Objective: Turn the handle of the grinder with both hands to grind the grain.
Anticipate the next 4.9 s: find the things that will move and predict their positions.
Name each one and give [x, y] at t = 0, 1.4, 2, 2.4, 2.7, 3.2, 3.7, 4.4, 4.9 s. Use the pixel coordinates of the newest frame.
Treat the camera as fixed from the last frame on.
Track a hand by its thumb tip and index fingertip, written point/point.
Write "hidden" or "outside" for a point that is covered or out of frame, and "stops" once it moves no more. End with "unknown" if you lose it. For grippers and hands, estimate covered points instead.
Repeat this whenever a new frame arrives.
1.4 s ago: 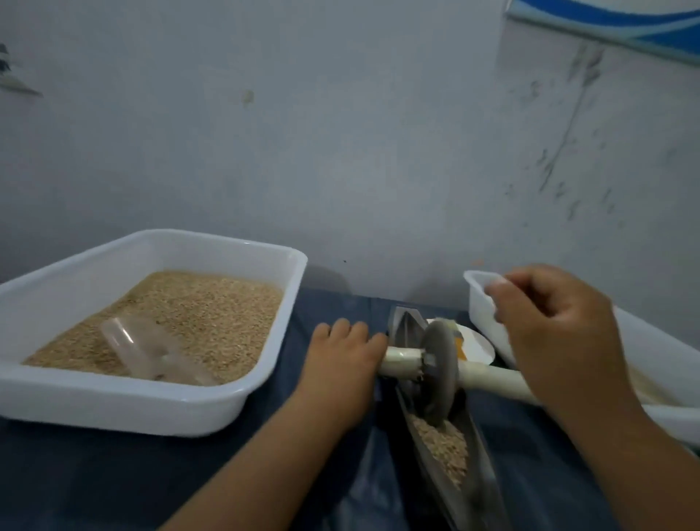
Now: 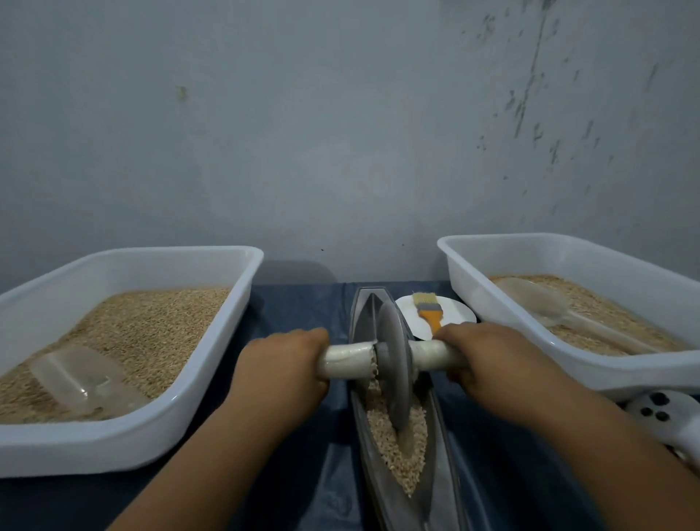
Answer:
metal grinding wheel with taped handles: [394, 360] [397, 382] [396, 370] [382, 317] [385, 341] [398, 366] [385, 338] [383, 324] [402, 384]
left hand: [324, 366]/[316, 355] [329, 390]/[338, 371] [322, 395]/[334, 372] [329, 312]/[333, 305] [326, 358]/[329, 342] [339, 361]/[338, 352] [331, 345]/[328, 337] [328, 326]/[329, 318] [333, 395]/[333, 385]
right hand: [447, 368]/[432, 351] [443, 377]/[432, 362] [436, 379]/[436, 358] [423, 324]/[419, 310] [429, 339]/[422, 331] [438, 370]/[433, 353] [432, 341]/[425, 333] [423, 324]/[419, 316] [445, 389]/[457, 378]

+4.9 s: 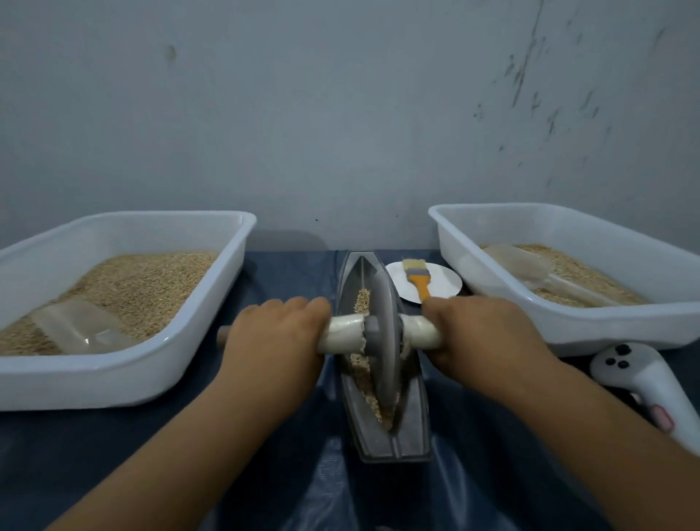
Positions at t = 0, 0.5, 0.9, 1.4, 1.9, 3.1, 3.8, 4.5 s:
metal grinding wheel with taped handles: [384, 334] [369, 276] [373, 311] [382, 325] [370, 277] [371, 293] [373, 284] [387, 341]
left hand: [318, 343]/[317, 331] [319, 276]/[320, 268] [319, 312]/[316, 306] [320, 320]/[321, 311] [318, 281]/[317, 270] [317, 298]/[319, 289] [315, 286]/[317, 276] [314, 347]/[311, 337]
right hand: [424, 339]/[435, 328] [405, 280]/[405, 273] [417, 315]/[412, 304] [424, 329]/[417, 314] [419, 280]/[412, 272] [418, 295]/[414, 289] [414, 286]/[408, 278] [446, 344]/[445, 337]

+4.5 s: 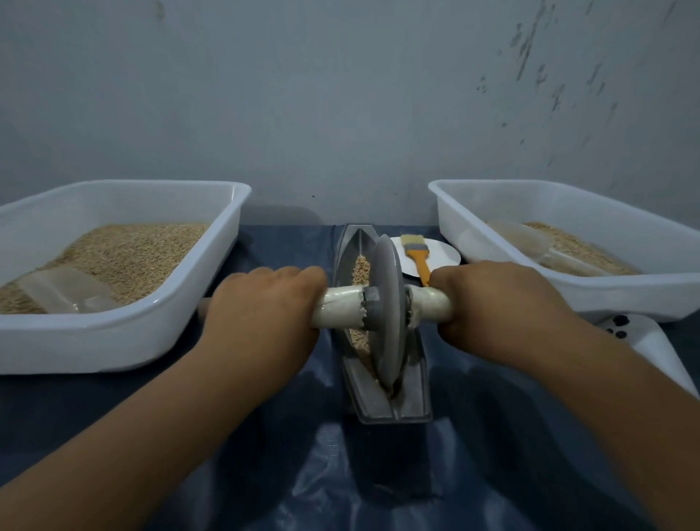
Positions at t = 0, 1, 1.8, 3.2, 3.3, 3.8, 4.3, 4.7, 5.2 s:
metal grinding wheel with taped handles: [386, 308] [388, 309] [378, 285] [382, 304] [373, 285] [372, 275] [373, 285] [370, 255] [386, 302]
left hand: [311, 313]/[309, 302] [303, 327]/[305, 308] [319, 284]/[317, 274] [311, 309]/[311, 298] [313, 287]/[311, 277] [313, 280]/[313, 268] [313, 289]/[313, 276] [312, 259]/[314, 247] [313, 304]/[313, 292]
right hand: [446, 312]/[445, 304] [444, 317]/[453, 311] [426, 289]/[419, 279] [437, 307]/[436, 300] [419, 287]/[417, 279] [419, 274]/[411, 266] [425, 285]/[418, 277] [409, 260]/[407, 252] [437, 314]/[433, 305]

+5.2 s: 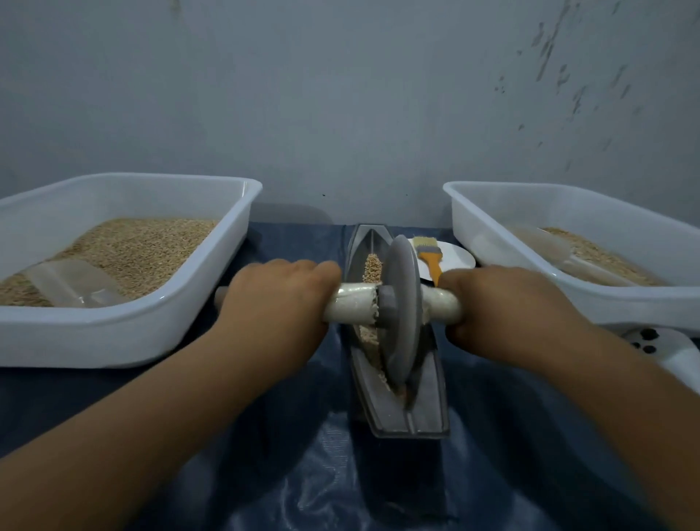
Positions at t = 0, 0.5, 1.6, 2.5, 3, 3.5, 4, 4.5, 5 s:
metal grinding wheel with taped handles: [399, 307] [390, 263] [397, 295] [387, 278] [385, 279] [388, 286] [380, 268] [398, 309] [381, 258]
left hand: [322, 305]/[323, 294] [329, 262]/[333, 249] [330, 291]/[329, 278] [322, 279]/[320, 270] [319, 282]/[317, 273] [318, 290]/[317, 283] [317, 269]/[317, 260] [312, 319]/[314, 305] [316, 259]/[318, 251]
right hand: [452, 321]/[448, 311] [431, 275]/[424, 261] [448, 311]/[445, 299] [440, 288]/[430, 280] [438, 283]/[427, 273] [448, 296]/[434, 286] [427, 268]/[424, 259] [466, 322]/[463, 313] [420, 262]/[425, 253]

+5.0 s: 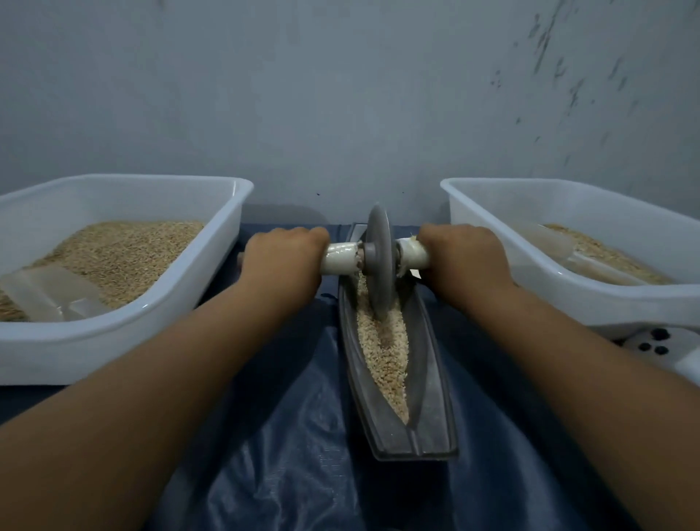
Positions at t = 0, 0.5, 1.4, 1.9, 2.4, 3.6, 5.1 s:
metal grinding wheel with taped handles: [380, 258] [403, 321] [398, 321] [379, 262] [398, 322] [385, 287] [400, 316]
left hand: [311, 261]/[313, 252] [291, 332]/[294, 316] [297, 332]/[295, 316] [313, 265]/[314, 255] [297, 335]/[297, 319] [311, 293]/[311, 282] [296, 329]/[298, 314]
right hand: [420, 262]/[425, 252] [482, 343]/[474, 327] [475, 342]/[470, 328] [422, 265]/[425, 255] [482, 345]/[480, 330] [445, 288]/[436, 279] [484, 343]/[477, 326]

